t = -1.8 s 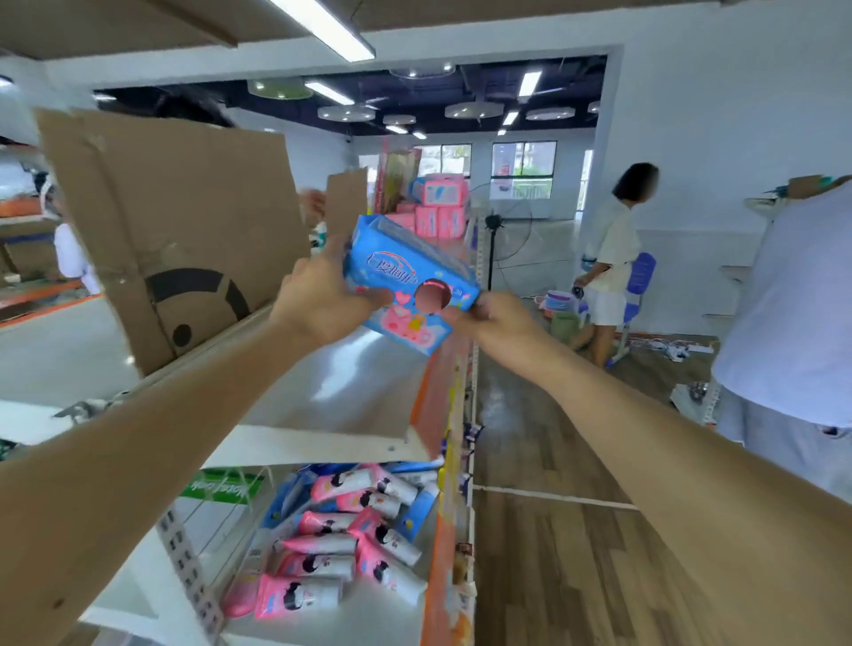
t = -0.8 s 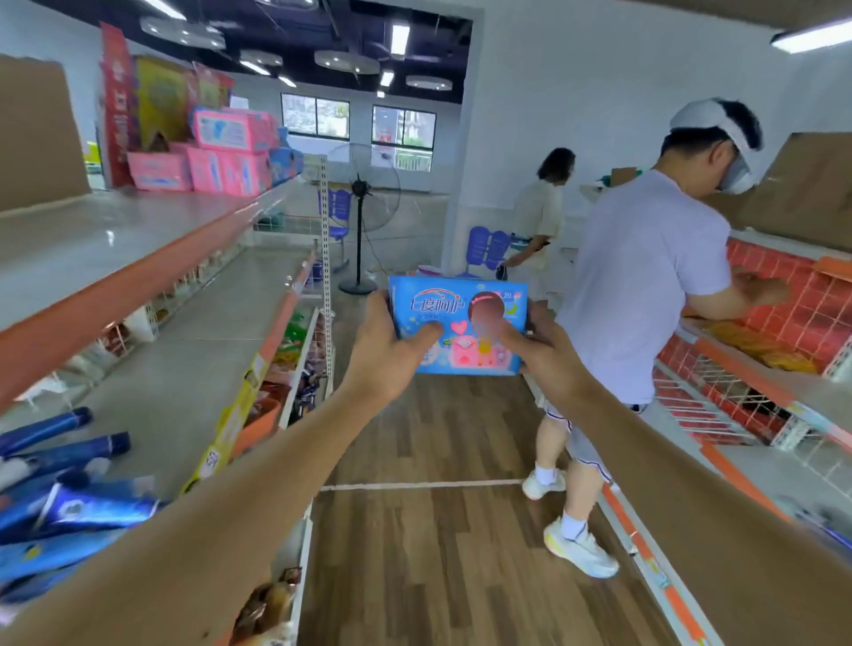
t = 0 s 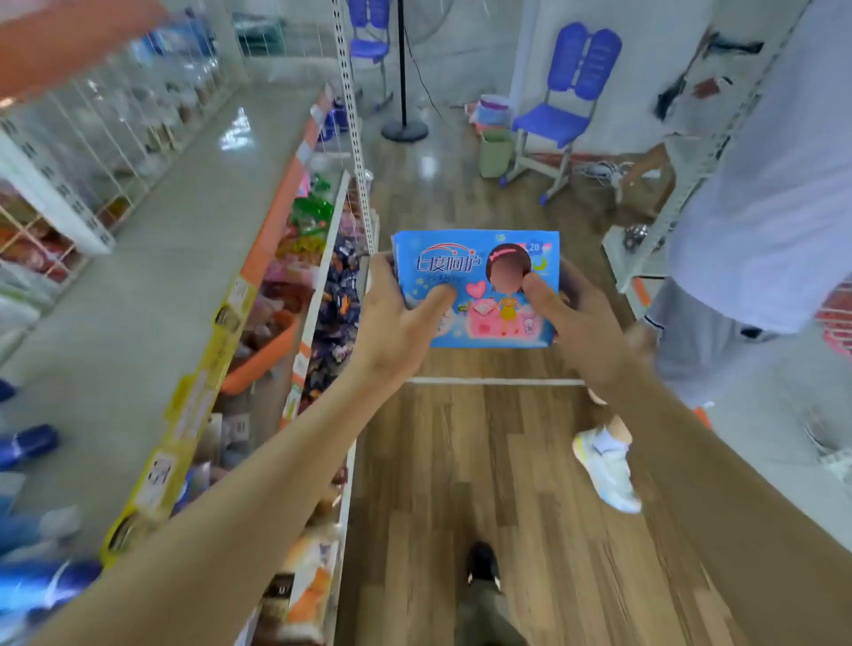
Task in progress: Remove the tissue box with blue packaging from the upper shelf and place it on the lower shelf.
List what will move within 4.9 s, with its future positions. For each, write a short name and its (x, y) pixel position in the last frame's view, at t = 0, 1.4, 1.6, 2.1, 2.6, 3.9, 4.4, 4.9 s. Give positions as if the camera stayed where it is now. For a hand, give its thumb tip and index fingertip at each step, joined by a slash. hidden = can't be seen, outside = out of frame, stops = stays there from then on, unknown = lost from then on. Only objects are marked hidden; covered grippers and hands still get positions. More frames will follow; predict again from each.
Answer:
blue tissue pack with cartoon girl: (477, 289) (453, 108) (472, 97) (469, 66) (426, 42) (297, 59) (240, 113) (176, 172)
left hand: (449, 289)/(420, 271) (438, 103)/(428, 104) (458, 92)/(449, 92) (456, 65)/(447, 68) (416, 36)/(404, 43) (294, 60)/(277, 62) (234, 121)/(226, 122) (173, 183)/(155, 186)
right hand: (520, 276)/(513, 261) (470, 97)/(466, 108) (488, 86)/(482, 98) (484, 53)/(477, 65) (439, 29)/(435, 42) (306, 56)/(294, 52) (247, 100)/(244, 111) (189, 163)/(180, 166)

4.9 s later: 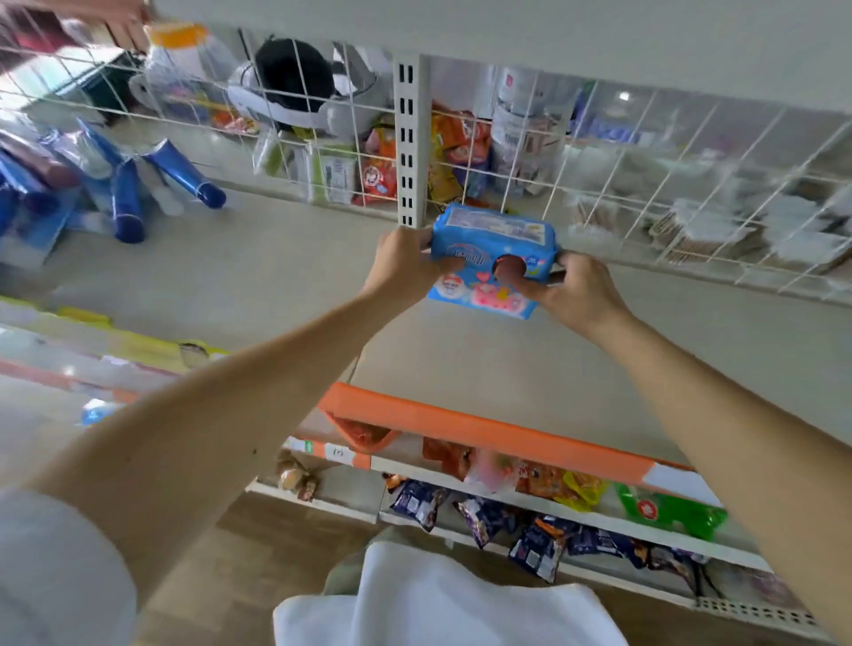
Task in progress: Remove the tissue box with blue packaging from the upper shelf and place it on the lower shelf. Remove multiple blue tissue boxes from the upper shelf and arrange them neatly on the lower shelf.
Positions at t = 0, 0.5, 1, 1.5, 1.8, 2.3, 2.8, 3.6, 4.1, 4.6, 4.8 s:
blue tissue pack with cartoon girl: (491, 261) (485, 230) (477, 221) stops
left hand: (457, 261)/(453, 243) (450, 233)/(434, 223) (448, 231)/(422, 211) (560, 316)/(520, 245) (800, 466)/(678, 331) outside unknown
right hand: (506, 273)/(523, 265) (489, 245)/(510, 231) (502, 240)/(539, 234) (609, 309)/(652, 235) outside outside unknown

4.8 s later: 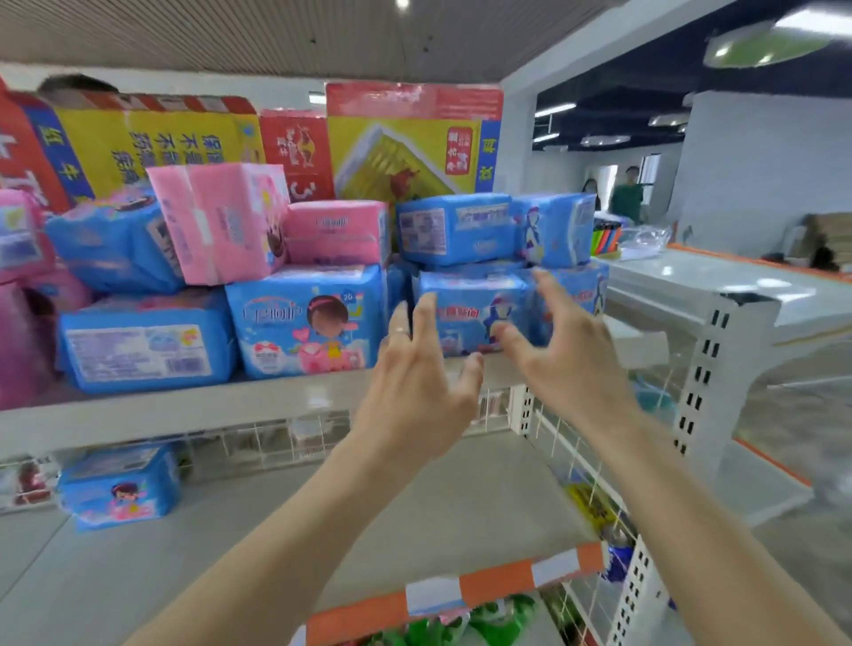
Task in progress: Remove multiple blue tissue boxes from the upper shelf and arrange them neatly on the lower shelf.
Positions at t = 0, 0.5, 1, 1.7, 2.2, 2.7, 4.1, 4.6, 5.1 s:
small blue tissue pack with red lettering: (473, 312) (472, 297) (518, 278) (435, 492) (300, 592) (252, 565) (296, 459) (282, 457) (282, 457)
left hand: (476, 352)/(427, 289) (460, 310)/(445, 296) (460, 286)/(446, 230) (360, 516)/(379, 464) (243, 607)/(256, 595) (209, 584)/(217, 560) (267, 474)/(262, 472) (232, 542)/(242, 504) (203, 567)/(211, 483)
right hand: (495, 326)/(535, 268) (484, 315)/(504, 302) (535, 287)/(547, 259) (435, 523)/(457, 494) (303, 607)/(323, 577) (282, 569)/(280, 571) (320, 462)/(326, 465) (272, 517)/(291, 474) (219, 503)/(245, 430)

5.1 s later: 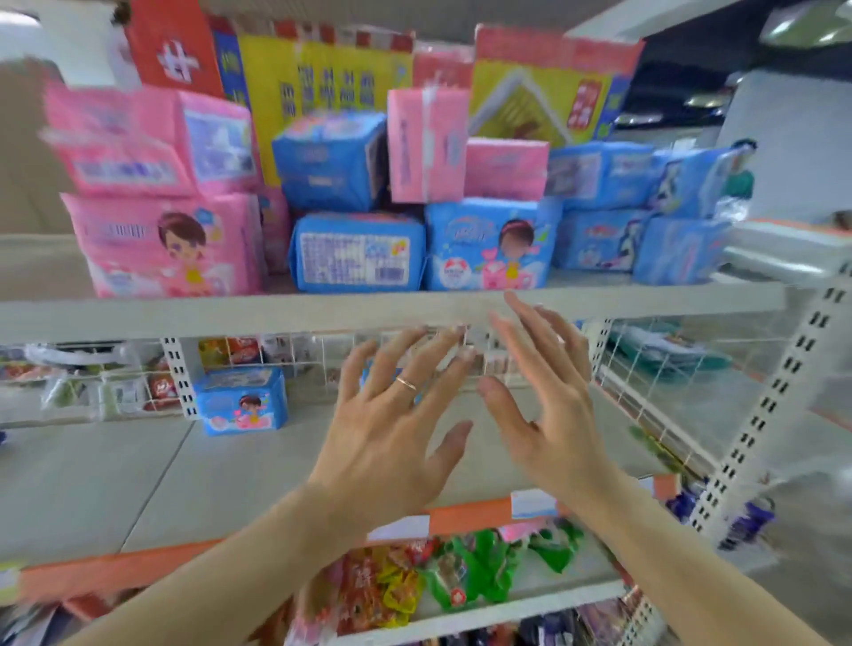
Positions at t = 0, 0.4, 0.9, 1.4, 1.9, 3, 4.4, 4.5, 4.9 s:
small blue tissue pack with red lettering: (680, 249) (680, 249) (680, 249) (680, 249) (680, 249) (691, 242) (651, 314) (629, 340) (551, 444)
left hand: (464, 417)/(465, 355) (715, 381)/(689, 280) outside (774, 313)/(719, 232) (715, 323)/(675, 263) (724, 246)/(672, 242) (644, 329)/(623, 310) (621, 356)/(606, 333) (558, 463)/(529, 435)
right hand: (484, 367)/(496, 314) (815, 346)/(820, 239) outside outside (781, 285)/(817, 213) (721, 227)/(716, 243) (703, 323)/(716, 356) (686, 351)/(678, 341) (598, 445)/(594, 408)

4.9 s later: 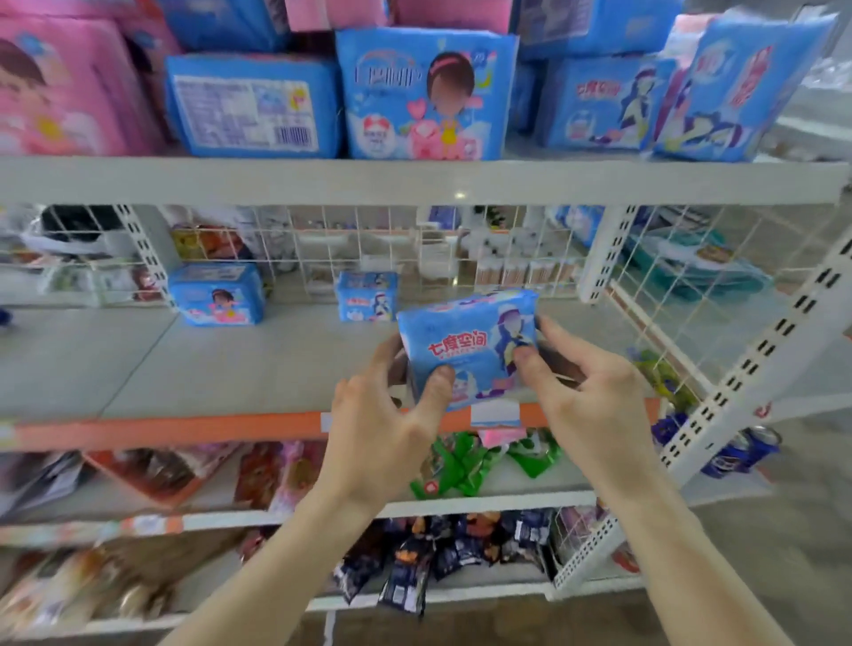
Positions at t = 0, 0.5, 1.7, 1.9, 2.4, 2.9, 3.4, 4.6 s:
small blue tissue pack with red lettering: (470, 349) (498, 366) (355, 345) (346, 345) (358, 322) (363, 317) stops
left hand: (455, 368)/(438, 337) (478, 381)/(469, 359) (328, 359)/(333, 339) (317, 359)/(324, 344) (333, 332)/(337, 317) (342, 326)/(340, 310) (343, 320)/(345, 306) (337, 351)/(318, 328)
right hand: (519, 353)/(530, 312) (547, 368)/(554, 323) (378, 354)/(377, 344) (359, 356)/(370, 343) (366, 337)/(381, 317) (373, 327)/(385, 313) (384, 322)/(388, 316) (373, 339)/(404, 309)

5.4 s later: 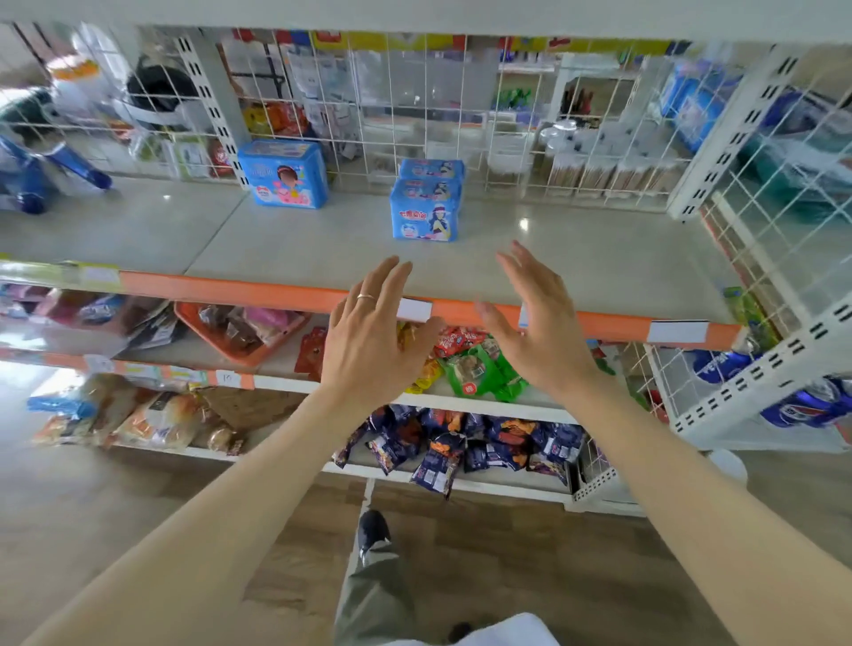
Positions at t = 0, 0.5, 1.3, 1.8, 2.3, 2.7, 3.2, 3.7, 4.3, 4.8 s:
blue tissue pack with cartoon girl: outside outside outside outside outside outside outside outside outside (423, 93)
left hand: (435, 318)/(407, 264) (385, 334)/(346, 258) (168, 179)/(117, 65) (212, 190)/(186, 72) (397, 17)/outside outside outside outside outside (240, 33)/(264, 9)
right hand: (479, 299)/(497, 250) (473, 331)/(490, 270) (226, 139)/(271, 34) (262, 138)/(338, 36) outside outside outside outside outside (357, 1)/outside

